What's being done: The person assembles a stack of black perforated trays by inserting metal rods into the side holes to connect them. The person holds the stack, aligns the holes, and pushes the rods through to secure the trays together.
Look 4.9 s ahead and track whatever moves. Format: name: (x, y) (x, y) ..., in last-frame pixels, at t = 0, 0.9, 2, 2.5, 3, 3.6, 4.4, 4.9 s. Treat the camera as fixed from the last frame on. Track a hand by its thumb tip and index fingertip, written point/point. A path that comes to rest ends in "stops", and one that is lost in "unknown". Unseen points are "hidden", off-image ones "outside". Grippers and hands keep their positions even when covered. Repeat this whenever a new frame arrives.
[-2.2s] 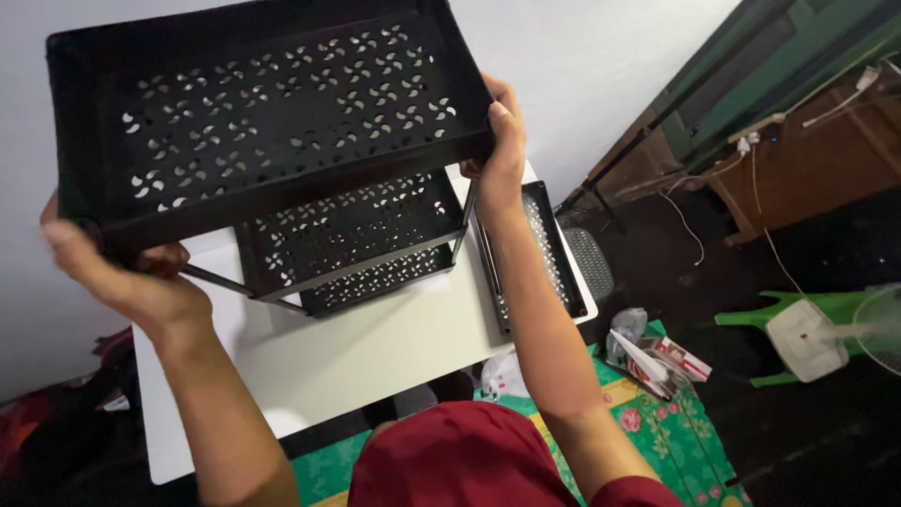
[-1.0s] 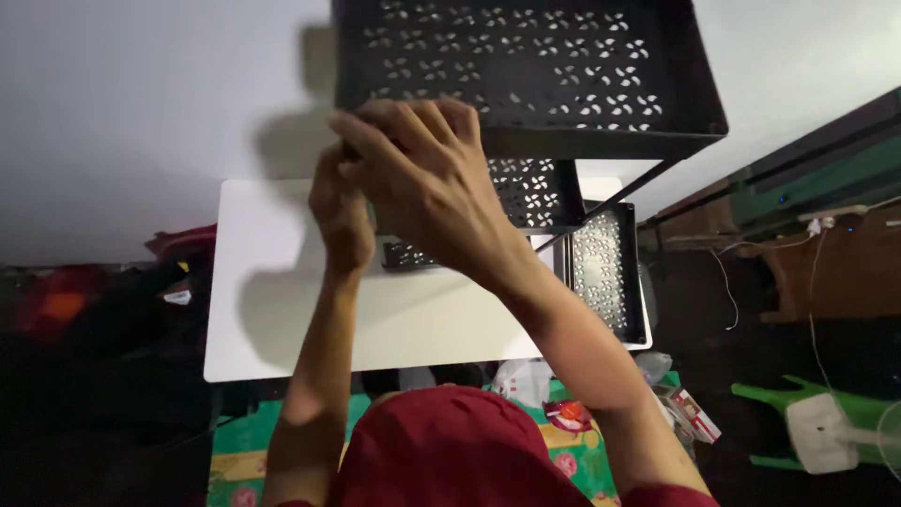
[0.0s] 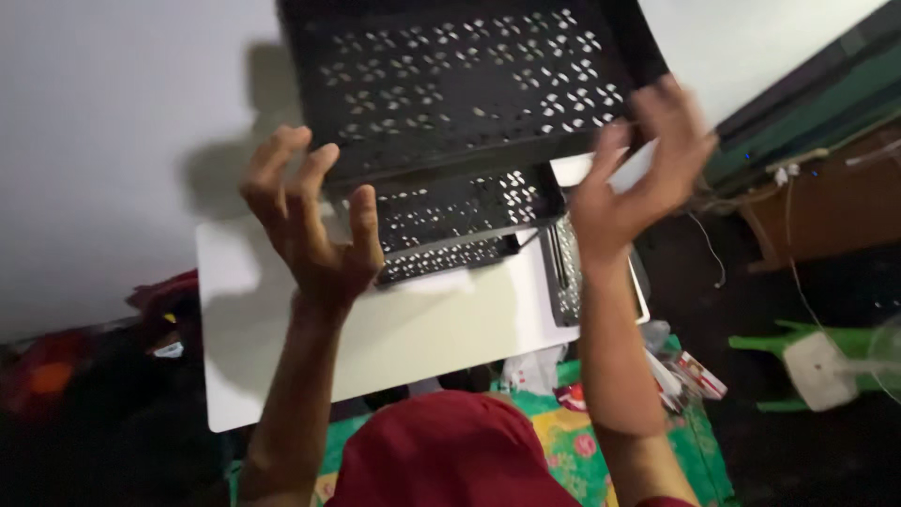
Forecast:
black perforated tiered tray rack: (458, 127) (455, 152) (460, 163) (466, 181) (469, 199) (412, 196) (438, 146) (432, 127)
left hand: (364, 190)/(328, 157) (349, 209)/(329, 186) (368, 171)/(300, 133) (577, 299)/(568, 283) (402, 272)/(403, 292) (422, 314)/(416, 334) (340, 233)/(302, 216) (328, 229)/(282, 207)
right hand: (605, 119)/(645, 84) (642, 144)/(643, 122) (595, 241)/(606, 218) (636, 207)/(623, 184) (612, 309)/(603, 299) (552, 248)/(563, 224) (644, 147)/(639, 149) (625, 137)/(633, 123)

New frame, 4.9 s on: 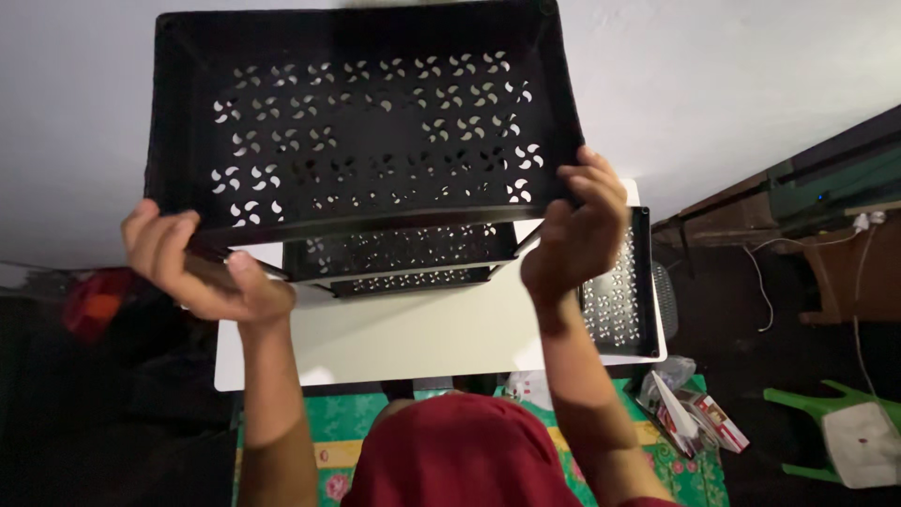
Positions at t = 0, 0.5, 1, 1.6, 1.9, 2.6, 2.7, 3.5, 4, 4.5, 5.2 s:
black perforated tiered tray rack: (373, 155) (381, 158) (376, 161) (381, 168) (387, 167) (380, 162) (377, 174) (384, 141) (388, 158) (390, 169) (387, 158)
left hand: (240, 249)/(199, 221) (281, 248)/(235, 220) (168, 187)/(143, 151) (188, 98)/(158, 72) (313, 48)/outside (218, 2)/(248, 20) (213, 26)/(250, 45) (202, 219)/(226, 192) (269, 226)/(254, 223) (261, 232)/(244, 225) (266, 238)/(188, 214)
right hand: (560, 198)/(579, 181) (574, 200)/(569, 201) (580, 155)/(592, 137) (595, 86)/(582, 80) (539, 13)/(551, 54) (547, 24)/(515, 58) (553, 25)/(524, 39) (542, 253)/(534, 240) (521, 234)/(522, 241) (531, 235)/(536, 257) (530, 233)/(552, 209)

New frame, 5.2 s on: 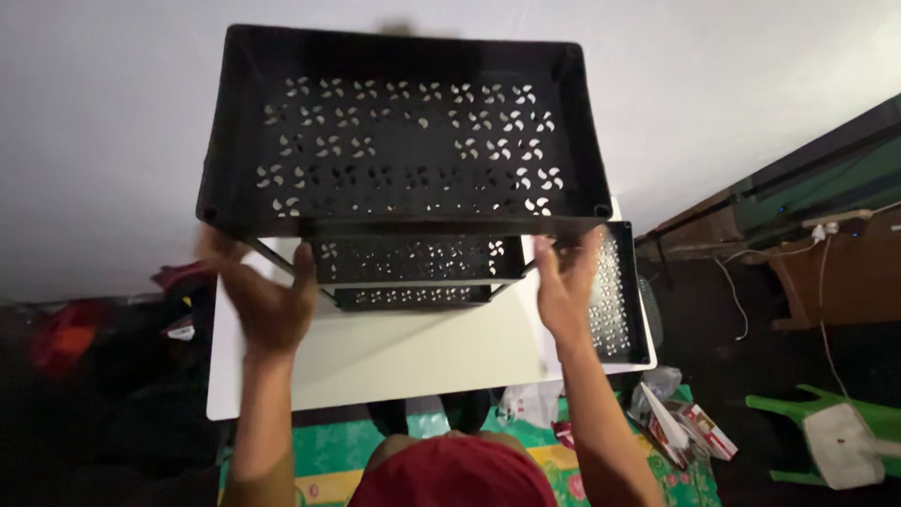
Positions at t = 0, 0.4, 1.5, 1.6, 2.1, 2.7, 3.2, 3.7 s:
black perforated tiered tray rack: (408, 169) (396, 159) (405, 190) (413, 185) (412, 168) (416, 189) (413, 180) (404, 175)
left hand: (302, 245)/(229, 223) (188, 200)/(210, 187) (169, 199)/(175, 162) (161, 115)/(175, 89) (243, 21)/(270, 51) (200, 218)/(227, 184) (295, 284)/(319, 284) (273, 259)/(221, 226)
right hand: (548, 234)/(567, 211) (596, 179)/(585, 147) (591, 154)/(594, 126) (606, 85)/(600, 68) (559, 14)/(546, 46) (611, 187)/(575, 185) (564, 260)/(537, 265) (633, 232)/(646, 193)

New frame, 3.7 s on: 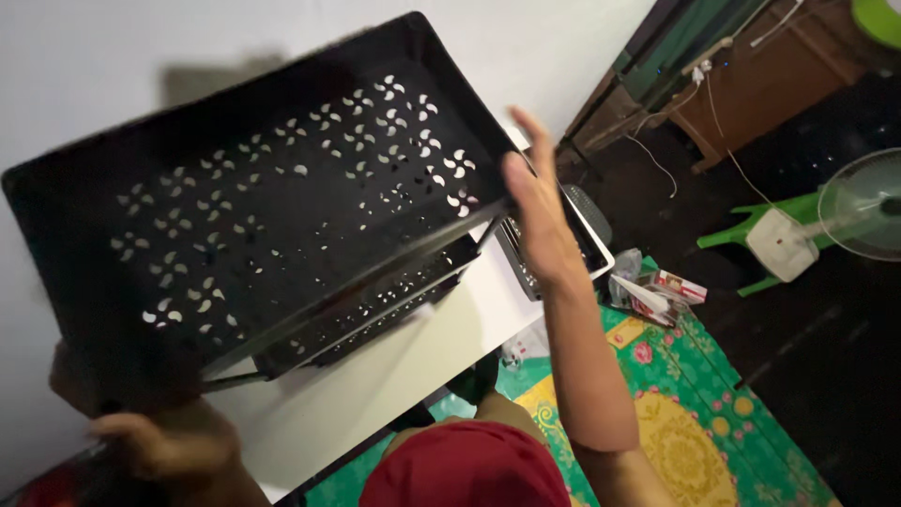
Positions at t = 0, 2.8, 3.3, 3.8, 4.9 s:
black perforated tiered tray rack: (282, 232) (257, 267) (257, 271) hidden (294, 236)
left hand: (195, 393)/(115, 397) (128, 221)/(114, 231) (108, 250)/(107, 257) unknown
right hand: (512, 174)/(506, 132) (375, 153)/(363, 118) unknown

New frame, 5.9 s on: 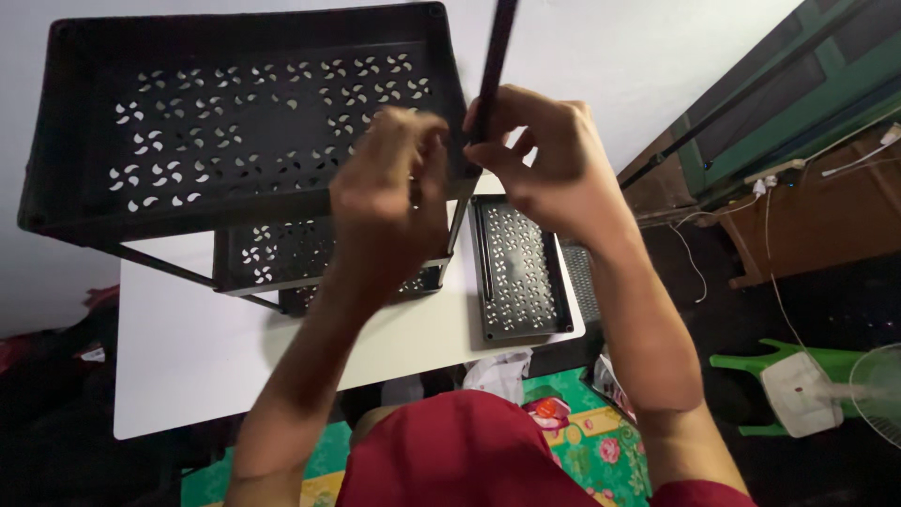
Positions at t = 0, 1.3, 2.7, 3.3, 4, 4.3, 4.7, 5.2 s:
black perforated tiered tray rack: (260, 155) (262, 139) (322, 111) (293, 142) (314, 142) (339, 139) (322, 138) (334, 127)
black metal rod: (496, 63) outside outside outside (604, 22) (625, 44) (615, 98) hidden
left hand: (442, 144)/(439, 137) (505, 38)/(512, 31) (503, 138)/(486, 12) outside outside outside outside/(629, 26) (737, 70)/(678, 81)
right hand: (475, 151)/(474, 130) outside outside/(482, 7) (537, 96)/(526, 68) (561, 97)/(531, 103) (570, 87)/(544, 97) (584, 117)/(549, 132) (563, 116)/(569, 106)

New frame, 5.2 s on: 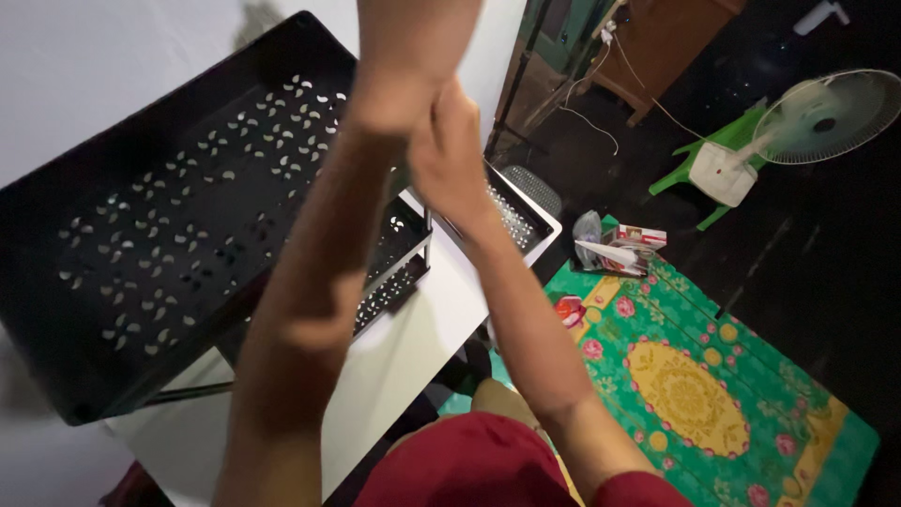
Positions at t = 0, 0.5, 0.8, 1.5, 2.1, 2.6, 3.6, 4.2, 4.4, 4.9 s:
black perforated tiered tray rack: (204, 232) (207, 226) (198, 232) (193, 240) (191, 242) (179, 254) (166, 261) (160, 265) (159, 259) (159, 257)
black metal rod: hidden hidden hidden (366, 10) (354, 27) (334, 26) (279, 23) (284, 30) (298, 58) (323, 65)
left hand: outside/(462, 12) (491, 17)/(467, 40) (443, 27)/(428, 47) outside/(403, 12) (420, 31)/(398, 84) outside/(380, 28) (336, 20)/(329, 89) (334, 32)/(338, 82) (359, 2)/(351, 46) (386, 9)/(352, 89)
right hand: (396, 94)/(396, 82) (392, 117)/(405, 90) (401, 128)/(394, 93) (394, 142)/(385, 121) (399, 170)/(361, 134) (381, 170)/(368, 150) (340, 177)/(328, 146) (349, 174)/(340, 151) (358, 174)/(345, 152) (361, 170)/(353, 149)

